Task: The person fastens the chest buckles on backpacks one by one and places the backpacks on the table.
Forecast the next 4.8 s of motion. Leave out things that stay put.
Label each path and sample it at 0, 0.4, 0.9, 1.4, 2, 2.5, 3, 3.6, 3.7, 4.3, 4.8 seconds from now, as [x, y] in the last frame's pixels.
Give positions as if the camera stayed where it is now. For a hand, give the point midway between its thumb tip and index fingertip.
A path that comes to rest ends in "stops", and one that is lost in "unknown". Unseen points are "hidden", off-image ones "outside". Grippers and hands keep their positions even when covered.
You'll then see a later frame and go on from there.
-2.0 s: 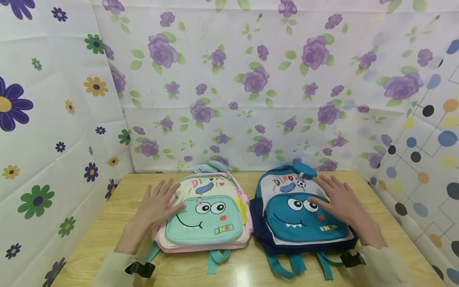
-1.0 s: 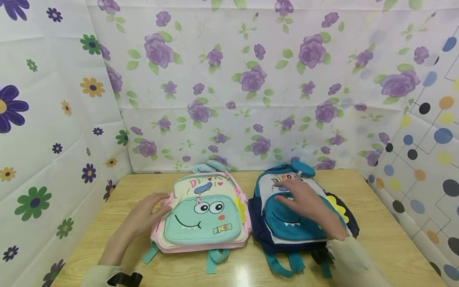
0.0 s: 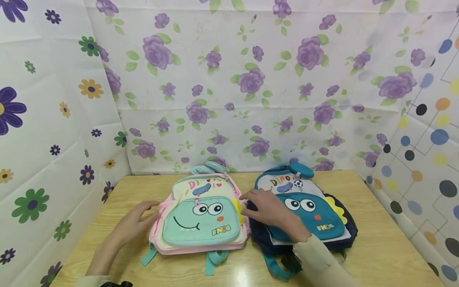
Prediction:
pink and mint dinosaur backpack: [199, 213] [199, 213] [199, 213] [199, 212] [197, 211] [197, 210] [195, 207] [193, 205] [192, 204] [188, 201] [186, 199]
left hand: [159, 205] [157, 208] [159, 210] [162, 210] [162, 207] [161, 201] [160, 193] [161, 186] [160, 184] [163, 180] [165, 179]
right hand: [238, 204] [230, 210] [226, 215] [226, 215] [224, 217] [224, 218] [220, 218] [217, 218] [215, 218] [210, 217] [205, 217]

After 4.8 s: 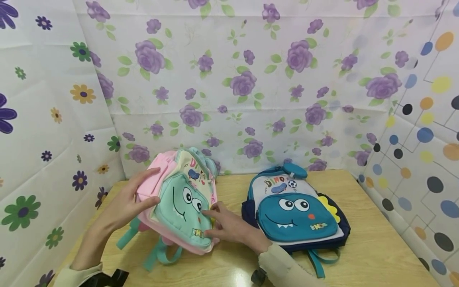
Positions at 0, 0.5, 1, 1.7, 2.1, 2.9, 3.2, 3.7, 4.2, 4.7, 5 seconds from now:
pink and mint dinosaur backpack: [180, 202] [178, 202] [181, 201] [192, 202] [196, 204] [202, 204] [203, 204] [208, 204] [211, 204] [215, 206] [215, 206]
left hand: [159, 182] [163, 177] [178, 182] [194, 184] [202, 185] [214, 188] [220, 189] [220, 195] [182, 194] [177, 207] [179, 212]
right hand: [200, 219] [187, 229] [190, 225] [215, 190] [216, 183] [216, 184] [217, 185] [226, 188] [234, 190] [241, 190] [243, 192]

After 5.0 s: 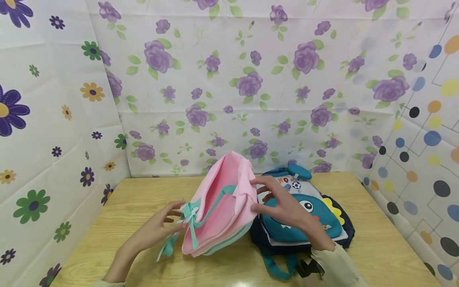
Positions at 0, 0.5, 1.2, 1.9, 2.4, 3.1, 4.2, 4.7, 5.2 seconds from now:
pink and mint dinosaur backpack: [220, 205] [217, 206] [211, 206] [203, 208] stops
left hand: [184, 210] [185, 212] [179, 215] [175, 214] [177, 212] [181, 212] stops
right hand: [248, 192] [248, 197] [243, 206] [235, 221] [234, 218] [230, 210] [197, 209] [187, 217] [184, 215]

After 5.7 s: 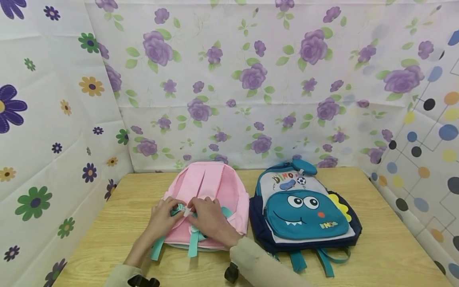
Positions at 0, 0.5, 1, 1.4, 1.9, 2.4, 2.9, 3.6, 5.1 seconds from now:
left hand: [184, 207] [184, 206] [183, 206] [181, 203] [186, 201] [193, 205] [197, 206] [201, 206] [202, 211]
right hand: [187, 209] [189, 210] [192, 209] [195, 208] [196, 206] [202, 205] [206, 206] stops

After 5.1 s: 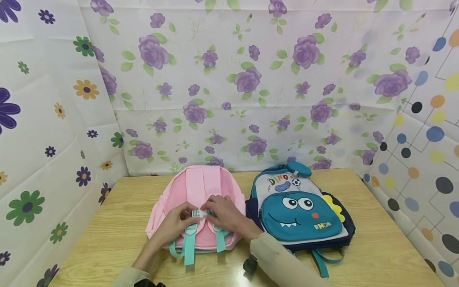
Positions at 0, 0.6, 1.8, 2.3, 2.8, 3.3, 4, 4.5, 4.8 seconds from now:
left hand: [198, 213] [198, 211] [212, 204] [228, 203] [242, 201] [258, 199] [268, 202] [268, 209] [268, 212]
right hand: [201, 211] [199, 208] [216, 200] [234, 195] [250, 186] [270, 180] [293, 179] [301, 182] [305, 184]

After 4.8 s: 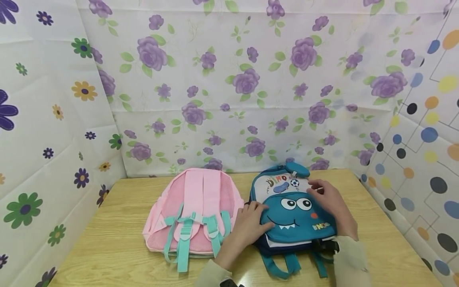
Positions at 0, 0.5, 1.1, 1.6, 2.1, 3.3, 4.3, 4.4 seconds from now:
teal and navy dinosaur backpack: [294, 209] [294, 209] [295, 209] [296, 208] [296, 207] [308, 203] [316, 198] [318, 197]
left hand: [267, 212] [267, 213] [267, 213] [267, 214] [268, 215] [279, 212] [291, 209] [293, 210]
right hand: [304, 184] [312, 187] [314, 194] [315, 193] [314, 187] [321, 175] [324, 165] [324, 164]

